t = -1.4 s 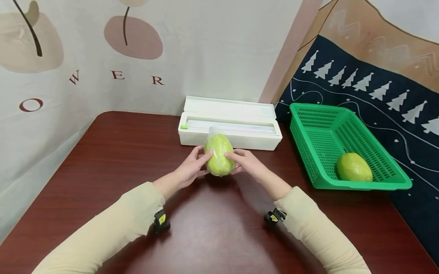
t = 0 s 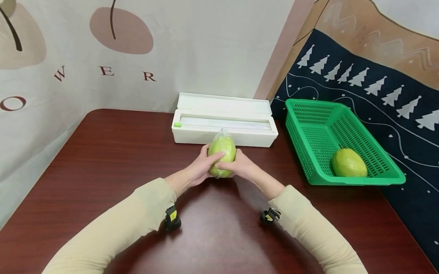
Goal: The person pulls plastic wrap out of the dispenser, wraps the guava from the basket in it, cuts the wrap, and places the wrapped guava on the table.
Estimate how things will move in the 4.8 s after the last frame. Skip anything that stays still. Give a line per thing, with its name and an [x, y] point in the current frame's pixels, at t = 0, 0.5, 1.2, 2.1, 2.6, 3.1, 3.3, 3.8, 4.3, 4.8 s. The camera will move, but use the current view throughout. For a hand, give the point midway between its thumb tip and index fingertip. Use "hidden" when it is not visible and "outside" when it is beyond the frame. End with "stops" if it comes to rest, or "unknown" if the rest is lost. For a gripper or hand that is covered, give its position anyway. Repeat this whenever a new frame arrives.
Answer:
green guava in plastic wrap: [222, 155] [219, 153] [217, 153] [219, 153] [213, 151] [213, 150] [213, 149] [213, 148] [220, 166] [220, 167]
left hand: [212, 148] [210, 147] [211, 150] [211, 146] [207, 145] [205, 145] [206, 145] [209, 147] [215, 162] [211, 156]
right hand: [213, 162] [213, 158] [210, 155] [221, 146] [216, 156] [215, 160] [213, 162] [213, 161] [218, 150] [218, 160]

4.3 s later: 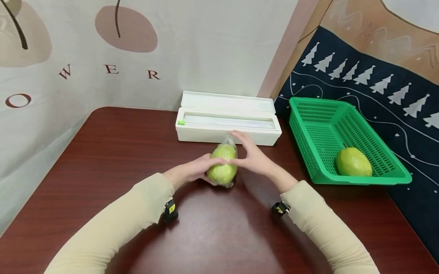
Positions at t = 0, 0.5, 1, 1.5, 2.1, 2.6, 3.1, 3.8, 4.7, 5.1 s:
green guava in plastic wrap: [223, 164] [223, 166] [223, 164] [221, 164] [224, 166] [224, 166] [227, 166] [230, 161] [220, 151] [221, 148]
left hand: [218, 160] [214, 155] [214, 155] [215, 153] [217, 150] [212, 146] [213, 153] [212, 151] [206, 145] [203, 142]
right hand: [221, 148] [221, 159] [220, 157] [221, 154] [223, 150] [223, 147] [225, 151] [232, 146] [235, 137] [220, 150]

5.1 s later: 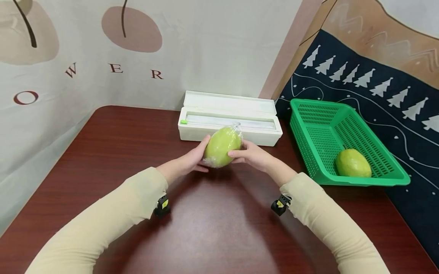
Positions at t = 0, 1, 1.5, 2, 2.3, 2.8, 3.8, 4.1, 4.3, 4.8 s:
green guava in plastic wrap: [223, 147] [179, 125] [155, 129] [153, 130] [158, 127] stops
left hand: [205, 141] [162, 123] [138, 124] [132, 128] [126, 117] [182, 116] [184, 120] [184, 118] [184, 114] [187, 108]
right hand: [222, 149] [184, 127] [157, 133] [155, 135] [173, 135] [249, 126] [270, 126] [271, 128] [271, 128] [270, 122]

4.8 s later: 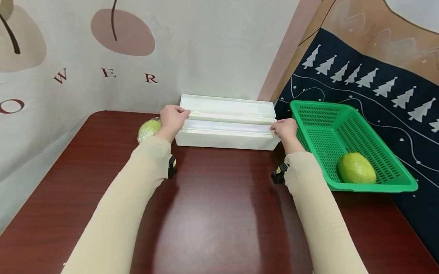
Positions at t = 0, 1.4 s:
clear plastic wrap sheet: [230, 122] [230, 113]
left hand: [182, 112] [173, 94]
right hand: [269, 125] [284, 103]

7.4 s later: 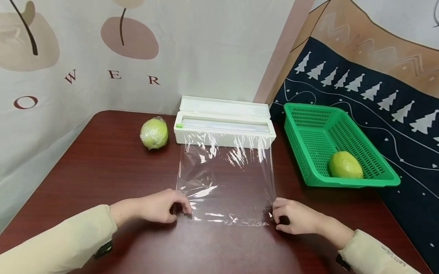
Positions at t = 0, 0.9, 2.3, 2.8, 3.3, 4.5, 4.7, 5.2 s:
green guava with stem: [346, 166] [346, 166] hidden [340, 162] hidden [316, 137] [311, 137] [285, 148]
left hand: [175, 217] [193, 170] [192, 185] unknown
right hand: [272, 228] [273, 192] unknown

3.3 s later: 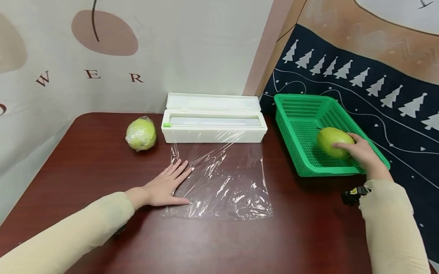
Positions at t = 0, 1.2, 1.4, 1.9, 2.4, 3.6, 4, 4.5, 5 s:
green guava with stem: hidden [307, 128] [303, 129] [277, 142] [256, 151] [216, 180] [216, 182] [216, 186] [217, 187]

